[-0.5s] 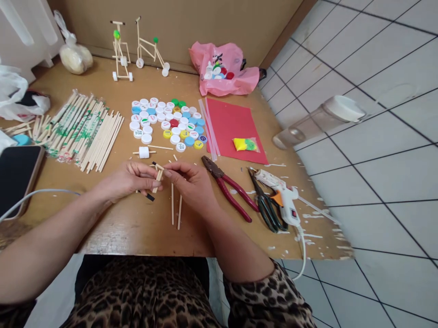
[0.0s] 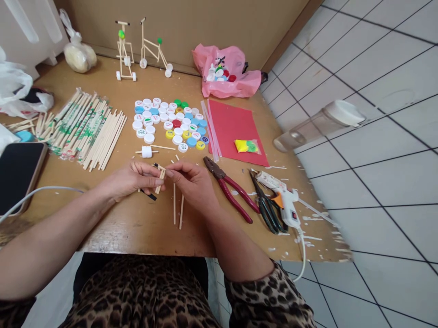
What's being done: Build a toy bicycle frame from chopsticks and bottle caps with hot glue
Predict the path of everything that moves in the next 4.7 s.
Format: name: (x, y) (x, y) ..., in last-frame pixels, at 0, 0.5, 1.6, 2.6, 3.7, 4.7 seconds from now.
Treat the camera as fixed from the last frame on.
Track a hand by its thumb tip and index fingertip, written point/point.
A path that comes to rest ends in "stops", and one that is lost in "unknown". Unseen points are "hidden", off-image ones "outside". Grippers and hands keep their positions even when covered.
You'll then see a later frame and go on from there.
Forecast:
short stick with black tips: (164, 169) (165, 166) (177, 156) (227, 163) hidden hidden
pair of short wooden sticks: (160, 181) (162, 179) (154, 166) (157, 168) (171, 165) (170, 168)
white hot glue gun: (283, 194) (283, 194) (283, 194) (283, 194) (313, 192) (234, 178)
left hand: (169, 185)/(166, 182) (170, 182)/(168, 183) (158, 168)/(157, 163) (167, 172)/(161, 169) (181, 169)/(175, 167) (172, 170)/(175, 170)
right hand: (164, 169)/(161, 172) (166, 167)/(164, 170) (175, 160)/(174, 156) (224, 166)/(224, 159) (296, 204)/(301, 208) (225, 189)/(213, 192)

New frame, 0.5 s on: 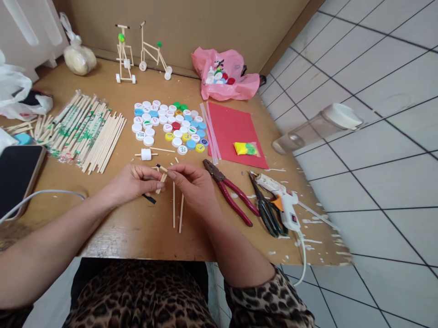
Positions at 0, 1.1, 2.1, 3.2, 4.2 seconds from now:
short stick with black tips: (164, 169) (176, 159) (226, 166) hidden hidden
pair of short wooden sticks: (162, 182) (153, 169) (156, 171) (170, 168) (169, 171)
white hot glue gun: (282, 197) (282, 197) (282, 197) (312, 195) (234, 182)
left hand: (169, 186)/(167, 186) (157, 171)/(156, 166) (166, 175)/(161, 172) (181, 173)/(175, 170) (171, 173)/(174, 173)
right hand: (166, 170)/(163, 174) (174, 163)/(174, 159) (224, 170)/(223, 162) (295, 207)/(300, 211) (224, 193)/(213, 195)

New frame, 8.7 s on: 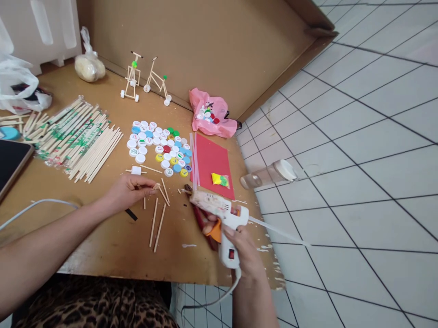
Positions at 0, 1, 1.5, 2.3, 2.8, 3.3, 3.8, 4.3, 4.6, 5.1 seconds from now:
short stick with black tips: hidden hidden (192, 180) (175, 179) (167, 179) (162, 181) (159, 182) stops
white hot glue gun: (222, 214) (248, 225) stops
left hand: (156, 190)/(158, 189) (158, 192)/(158, 189) (159, 192)/(158, 188) (163, 196)/(160, 194) (162, 196)/(160, 194) stops
right hand: (220, 221)/(211, 222) (248, 231)/(250, 240) (187, 182)/(178, 179) (172, 179)/(169, 178) (165, 183)/(165, 181) (166, 182)/(163, 184) (163, 183)/(160, 187) stops

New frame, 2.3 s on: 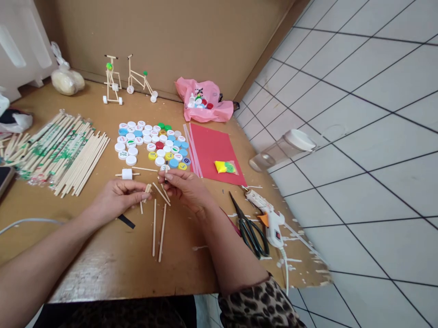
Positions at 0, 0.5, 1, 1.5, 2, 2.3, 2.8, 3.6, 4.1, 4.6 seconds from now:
short stick with black tips: (166, 174) (158, 176) (152, 180) (149, 181) stops
right hand: (161, 175)/(161, 175) (155, 181)/(156, 179) (156, 179)/(154, 182) (153, 182)/(150, 186) (152, 183)/(150, 187) (153, 183)/(150, 188) (152, 183)/(148, 187) (154, 182)/(148, 181) (153, 185)/(146, 183) (154, 184)/(145, 185)

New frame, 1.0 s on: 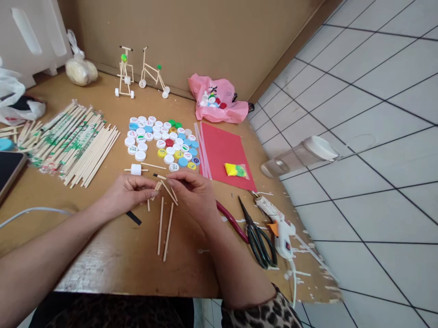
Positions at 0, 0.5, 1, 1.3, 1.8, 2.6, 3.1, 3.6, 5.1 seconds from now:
right hand: (166, 178)/(164, 180) (164, 180)/(161, 184) (162, 181)/(160, 186) (163, 181)/(160, 186) (163, 181)/(158, 185) (165, 181)/(159, 179) stops

